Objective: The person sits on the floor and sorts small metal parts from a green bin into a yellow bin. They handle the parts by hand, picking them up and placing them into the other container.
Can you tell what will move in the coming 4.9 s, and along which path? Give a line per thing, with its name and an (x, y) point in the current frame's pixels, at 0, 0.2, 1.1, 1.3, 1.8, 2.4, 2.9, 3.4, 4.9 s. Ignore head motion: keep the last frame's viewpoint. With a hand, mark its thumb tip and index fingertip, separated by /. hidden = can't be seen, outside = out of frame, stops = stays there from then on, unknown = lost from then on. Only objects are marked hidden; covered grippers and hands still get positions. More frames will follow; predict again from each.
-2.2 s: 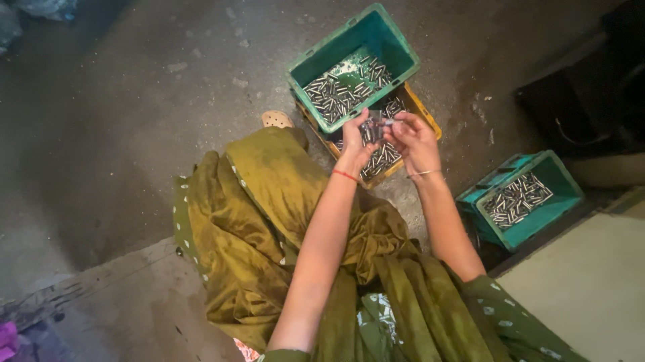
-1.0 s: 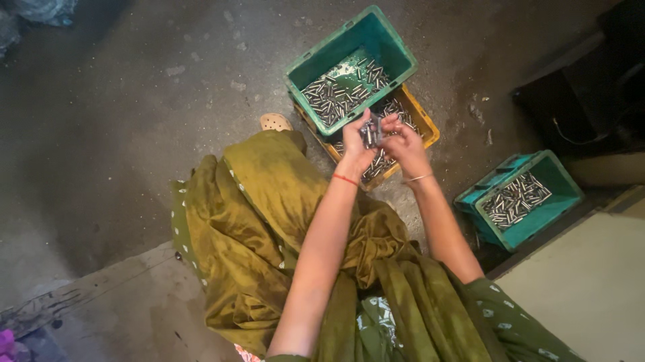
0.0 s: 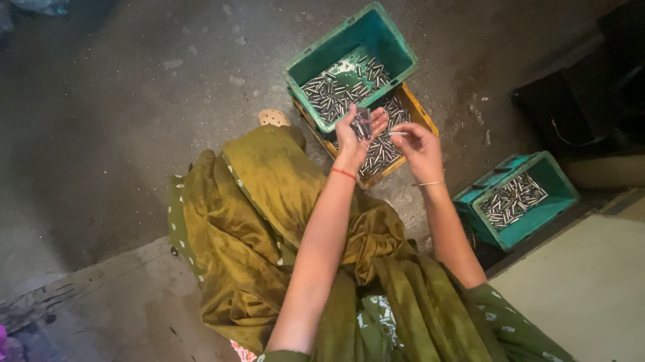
small grey metal gauge block: (364, 117) (365, 118) (382, 128) (380, 128) (387, 131) (388, 132) (380, 127) (380, 130) (374, 128)
handful of small metal pins: (360, 129) (364, 130) (373, 137) (372, 137) (375, 140) (377, 143) (371, 138) (372, 141) (367, 138)
left hand: (351, 100)/(372, 106) (356, 99)/(379, 109) (375, 101)/(390, 117) (376, 103)/(388, 119) (382, 105)/(386, 121) (382, 103)/(385, 119) (370, 102)/(377, 119) (371, 105)/(382, 122) (375, 103)/(379, 120)

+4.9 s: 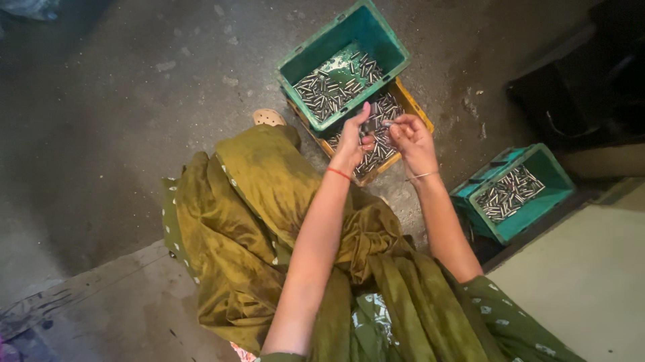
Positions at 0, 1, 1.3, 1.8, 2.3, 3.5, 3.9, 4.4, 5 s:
small grey metal gauge block: (369, 125) (387, 123) (353, 101) (362, 109) (378, 123) (378, 121) (383, 123) (380, 124) (360, 104)
handful of small metal pins: (362, 135) (373, 135) (355, 122) (357, 128) (366, 134) (365, 134) (370, 136) (363, 130) (355, 123)
left hand: (369, 99)/(373, 116) (377, 104)/(384, 120) (342, 93)/(363, 101) (353, 92)/(367, 102) (376, 101)/(382, 115) (370, 99)/(383, 111) (379, 102)/(391, 114) (377, 105)/(388, 117) (348, 91)/(369, 96)
right hand: (390, 124)/(393, 113) (392, 122)/(388, 135) (390, 133)/(395, 119) (375, 133)/(374, 119) (382, 122)/(382, 115) (394, 125)/(394, 116) (395, 124)/(392, 118) (385, 124)/(383, 124) (407, 125)/(406, 119)

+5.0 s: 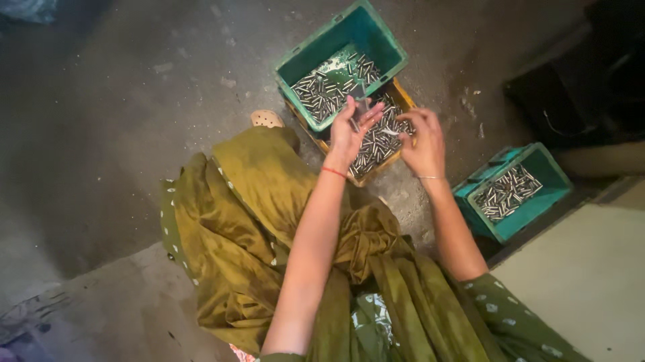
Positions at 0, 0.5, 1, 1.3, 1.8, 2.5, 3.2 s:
small grey metal gauge block: (359, 105) (377, 111) (382, 113) (386, 115) (360, 105) (377, 118) hidden
left hand: (347, 92)/(368, 96) (364, 97)/(381, 98) (378, 98)/(386, 105) (384, 102)/(394, 107) (352, 89)/(362, 96) (379, 109)/(377, 117) (403, 134)/(395, 115)
right hand: (406, 126)/(405, 120) (363, 136)/(373, 123) (394, 119)/(391, 110) (390, 119)/(389, 111) (431, 115)/(423, 112) (408, 121)/(416, 112) (311, 105)/(288, 87)

